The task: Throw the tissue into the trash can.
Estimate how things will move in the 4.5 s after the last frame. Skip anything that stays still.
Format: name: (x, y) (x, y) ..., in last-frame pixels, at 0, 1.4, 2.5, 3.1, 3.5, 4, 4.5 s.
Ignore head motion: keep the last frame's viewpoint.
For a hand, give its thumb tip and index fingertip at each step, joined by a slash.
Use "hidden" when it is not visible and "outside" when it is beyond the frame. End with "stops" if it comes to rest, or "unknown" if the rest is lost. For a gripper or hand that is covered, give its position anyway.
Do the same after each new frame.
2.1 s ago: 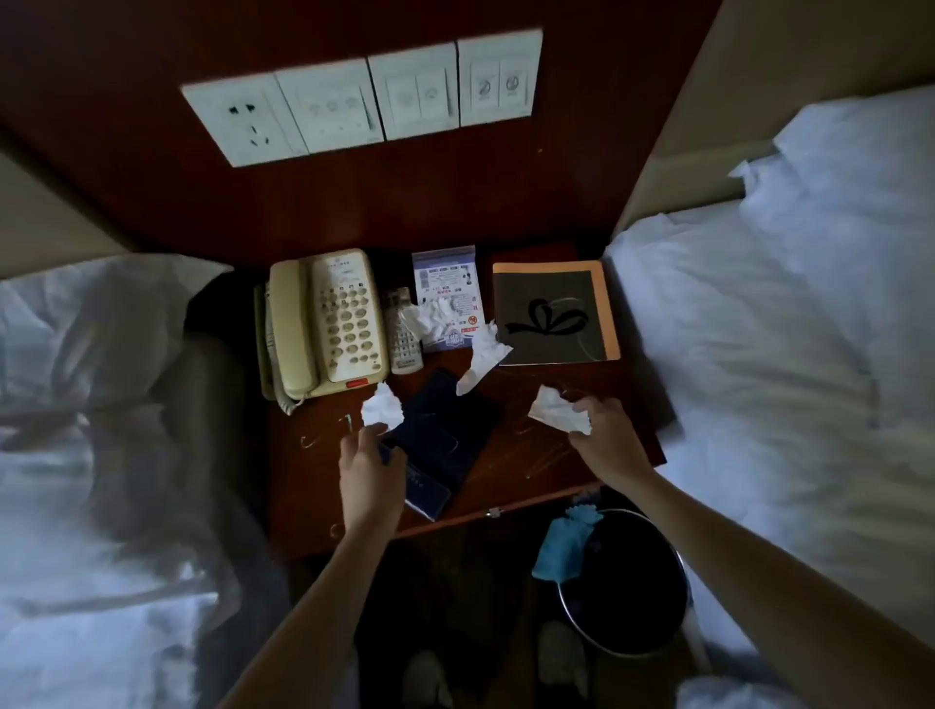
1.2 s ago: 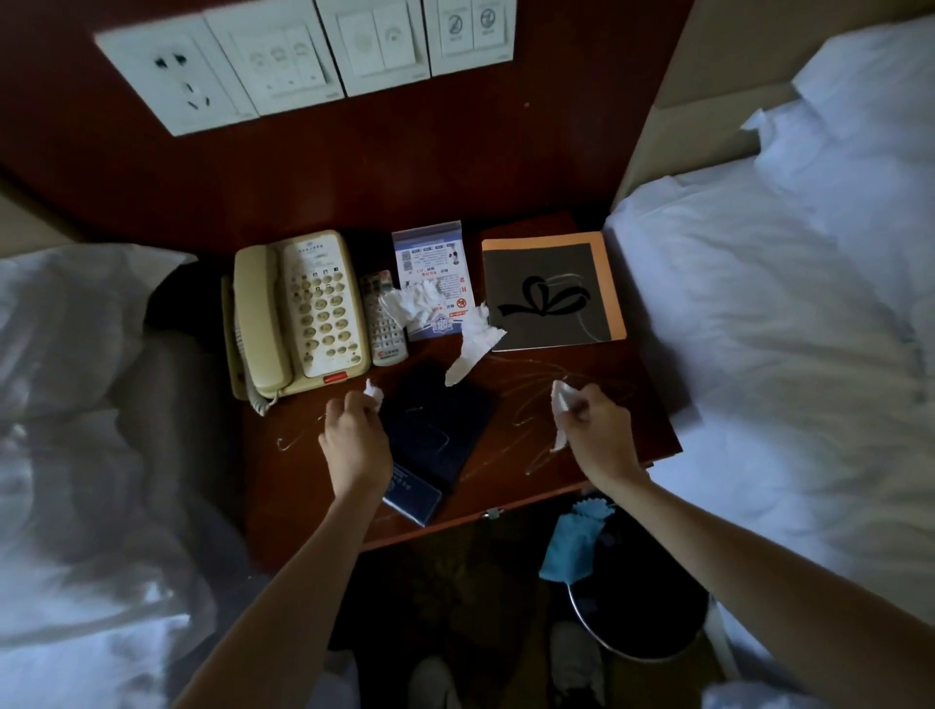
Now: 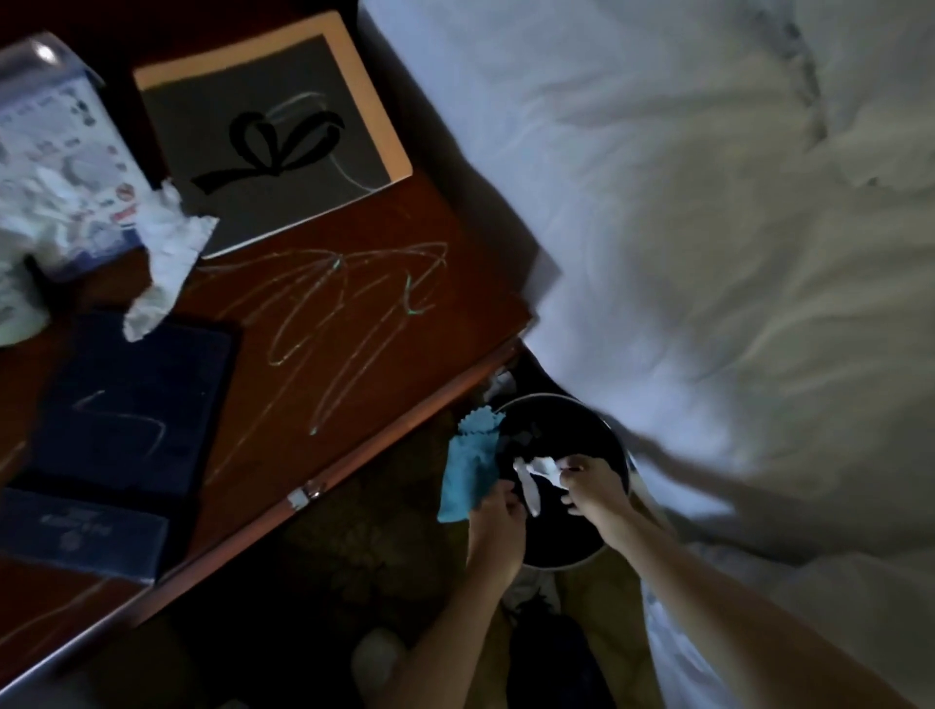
crumpled white tissue: (32, 216) (32, 216) hidden (46, 342) (306, 521) (490, 544) hidden
long twisted white tissue: (168, 253) (168, 253) (157, 266) (273, 321) (404, 462) (550, 500) (555, 481)
left hand: (514, 500)/(517, 485) (21, 415)/(69, 392) (42, 248)/(49, 213) outside/(31, 322) (271, 500)/(304, 474) (480, 520)/(483, 518) (497, 490)/(502, 478)
right hand: (564, 476)/(553, 464) (255, 287)/(242, 282) (178, 242)/(167, 235) (310, 290)/(243, 313) (441, 442)/(409, 463) (576, 504)/(558, 514) (564, 498)/(557, 496)

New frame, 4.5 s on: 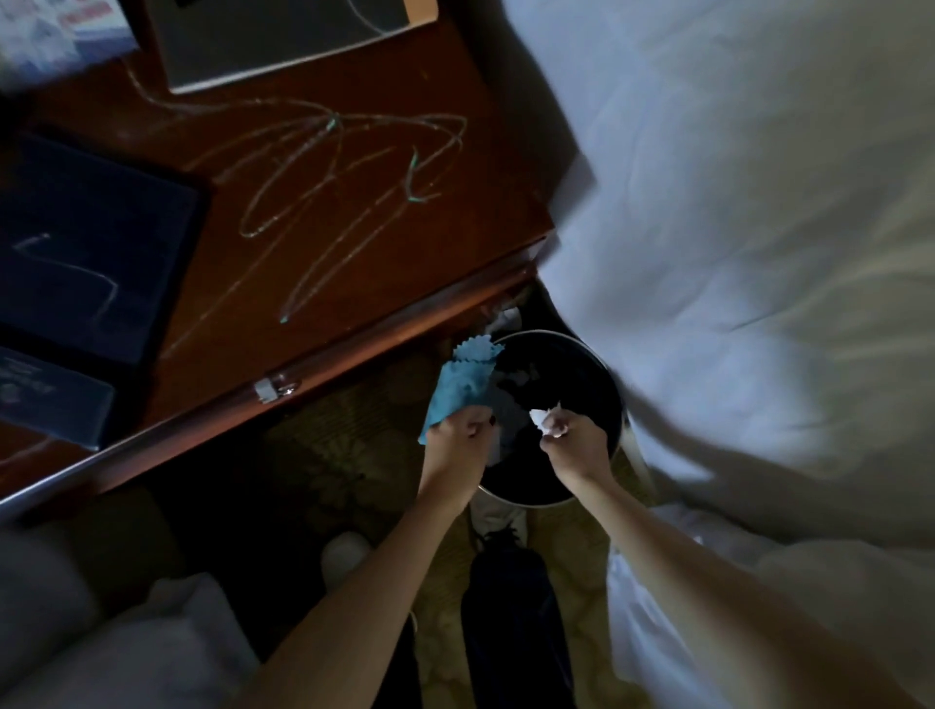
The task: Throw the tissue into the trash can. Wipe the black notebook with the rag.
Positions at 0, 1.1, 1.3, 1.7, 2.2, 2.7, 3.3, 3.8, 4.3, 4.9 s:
teal rag: (459, 386) (463, 395) (479, 400) (449, 425) (224, 387) (236, 318) (234, 275) outside outside (71, 195)
dark navy-black notebook: (80, 285) (80, 285) (80, 285) (80, 285) (80, 285) (76, 282) (109, 295) outside outside outside
left hand: (483, 420)/(491, 410) (440, 421)/(439, 405) (451, 420)/(462, 404) (428, 452)/(441, 417) (107, 541)/(129, 493) (20, 384)/outside (21, 392)/outside outside outside outside
right hand: (551, 439)/(544, 436) (527, 425)/(517, 423) (511, 414)/(496, 414) (499, 406)/(438, 396) (283, 375)/(212, 367) (215, 251)/(207, 243) (174, 217)/(172, 200) outside outside outside

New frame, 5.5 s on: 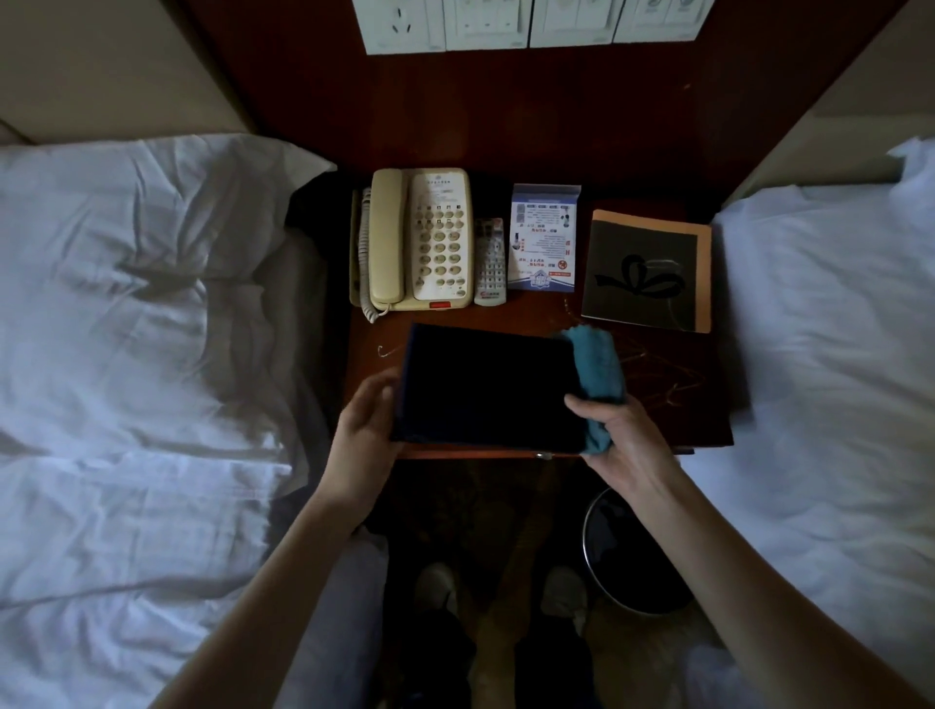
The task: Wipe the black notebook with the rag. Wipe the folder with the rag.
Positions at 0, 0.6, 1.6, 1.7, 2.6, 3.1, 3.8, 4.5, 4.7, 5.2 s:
teal rag: (596, 379) (502, 347) (422, 395) (441, 385) (365, 421) (331, 438) (510, 404) (713, 368) (732, 358) (743, 371)
dark navy-black notebook: (491, 389) (451, 406) (411, 381) (399, 384) (208, 497) (185, 514) (147, 524) stops
left hand: (401, 395)/(413, 368) (388, 378)/(422, 372) (331, 368)/(379, 358) (319, 376)/(362, 362) (36, 529)/(86, 520) (32, 540)/(18, 531) (338, 426)/(346, 417) (586, 318)/(577, 310) (601, 314)/(576, 295) (600, 299)/(582, 282)
right hand: (561, 402)/(561, 368) (494, 388)/(494, 340) (417, 456)/(387, 415) (440, 436)/(414, 394) (379, 388)/(364, 391) (332, 421)/(327, 406) (518, 394)/(510, 372) (732, 361)/(716, 341) (751, 351)/(734, 338) (761, 361)/(752, 347)

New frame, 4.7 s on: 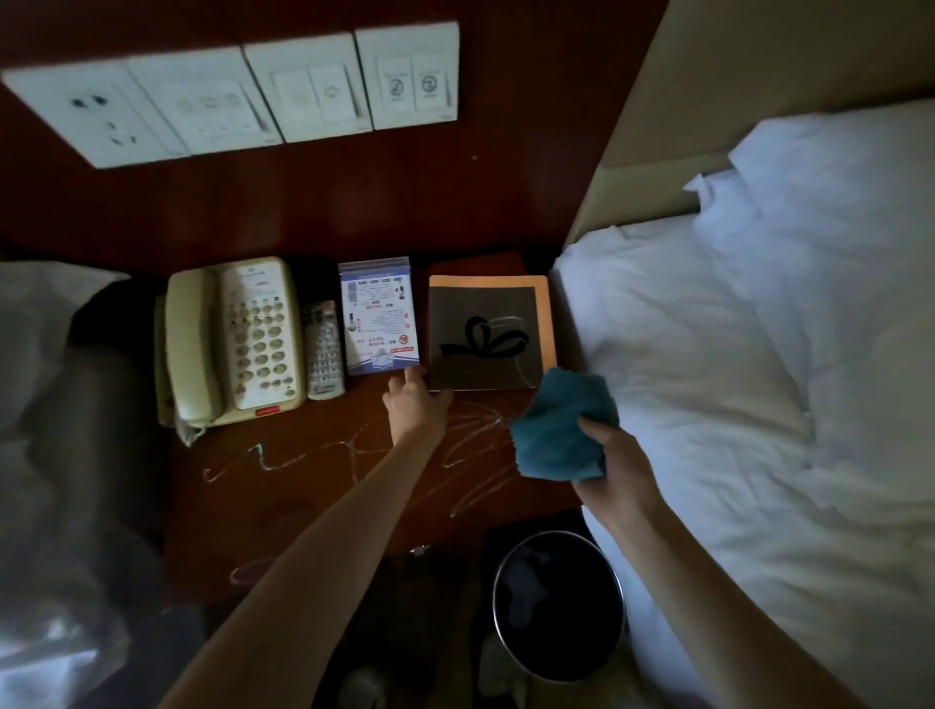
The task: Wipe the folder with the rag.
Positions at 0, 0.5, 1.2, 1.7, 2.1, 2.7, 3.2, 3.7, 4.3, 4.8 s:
teal rag: (562, 425) (578, 434) (527, 402) (405, 430) (388, 456) (401, 478) (378, 487) (351, 509) (342, 545) (141, 550)
dark folder with orange border: (491, 332) (491, 327) (488, 399) (350, 443) (297, 466) (247, 453) (274, 466) (194, 481) (124, 520) (190, 572)
left hand: (444, 389)/(419, 371) (443, 371)/(424, 356) (409, 480)/(396, 473) (260, 557)/(232, 562) (208, 593)/(184, 592) (171, 584)/(136, 590) (110, 623)/(138, 578) (98, 553)/(20, 519) (92, 552)/(106, 510) (174, 615)/(189, 530)
right hand: (575, 418)/(565, 401) (588, 425)/(585, 405) (507, 403)/(512, 382) (379, 475)/(378, 432) (377, 496)/(379, 456) (404, 505)/(397, 483) (380, 429)/(355, 418) (292, 507)/(304, 444) (339, 497)/(334, 497) (116, 614)/(119, 511)

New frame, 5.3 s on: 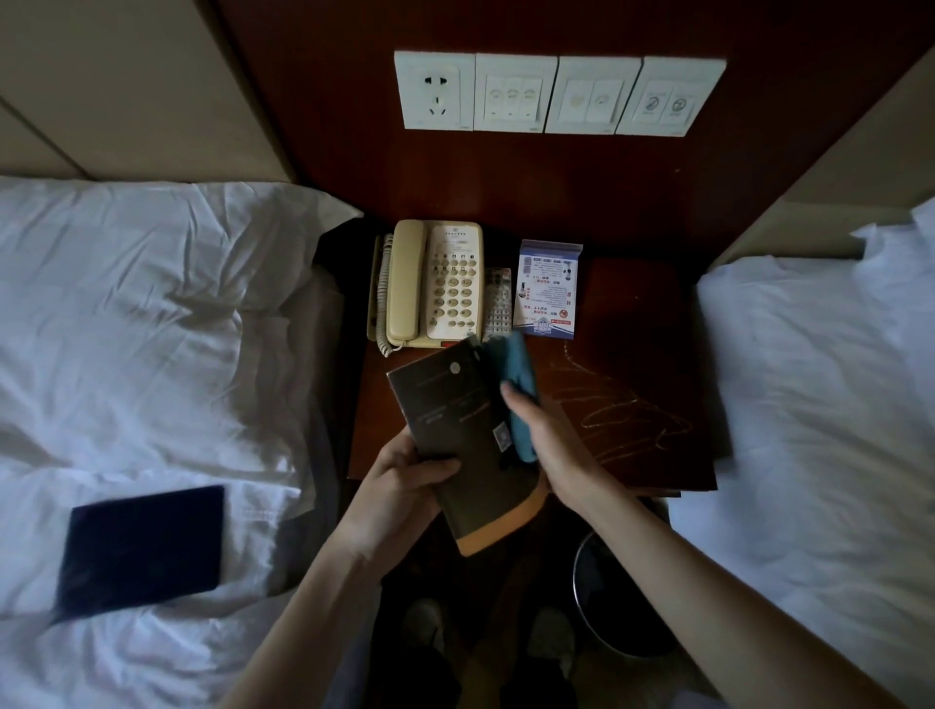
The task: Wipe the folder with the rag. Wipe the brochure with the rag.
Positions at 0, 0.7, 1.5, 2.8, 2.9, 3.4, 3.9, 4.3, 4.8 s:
teal rag: (514, 383) (481, 451) (383, 466) (565, 448) (599, 441) (675, 393) (661, 356) (654, 355) (651, 352)
dark folder with orange border: (467, 443) (374, 404) (123, 566) (90, 553) stops
left hand: (463, 463)/(474, 413) (376, 437)/(378, 397) (80, 572)/(92, 554) (427, 429)/(426, 417) (465, 414)/(463, 402) (544, 340)/(539, 313) (543, 257)/(549, 230) (541, 252)/(542, 231) (529, 241)/(539, 230)
right hand: (493, 387)/(484, 383) (478, 468)/(468, 459) (385, 446)/(392, 438) (576, 431)/(576, 426) (610, 425)/(611, 421) (689, 381)/(686, 371) (678, 345)/(675, 340) (672, 345)/(668, 341) (672, 340)/(668, 337)

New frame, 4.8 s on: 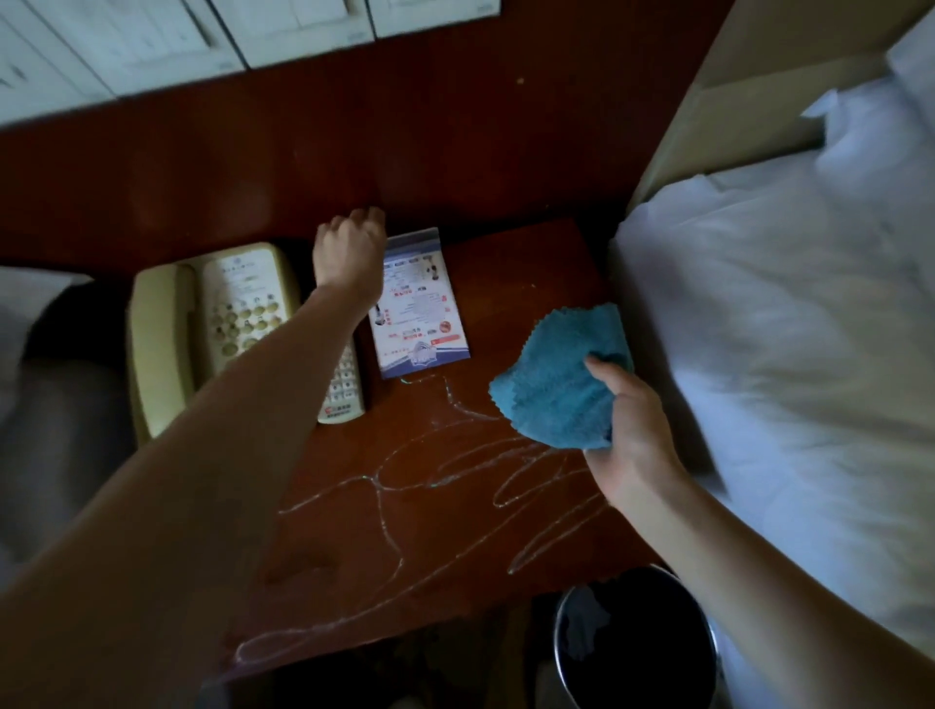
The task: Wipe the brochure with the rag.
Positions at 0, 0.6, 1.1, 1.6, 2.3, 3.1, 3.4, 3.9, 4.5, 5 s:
teal rag: (561, 377) (585, 304) (259, 493) hidden hidden hidden hidden hidden hidden hidden
brochure in clear stand: (416, 304) (428, 293) (71, 341) hidden hidden hidden hidden hidden hidden hidden
left hand: (354, 247)/(368, 227) (306, 249)/(337, 211) outside unknown
right hand: (584, 355)/(581, 344) (582, 278)/(591, 258) (248, 681)/(144, 510) unknown

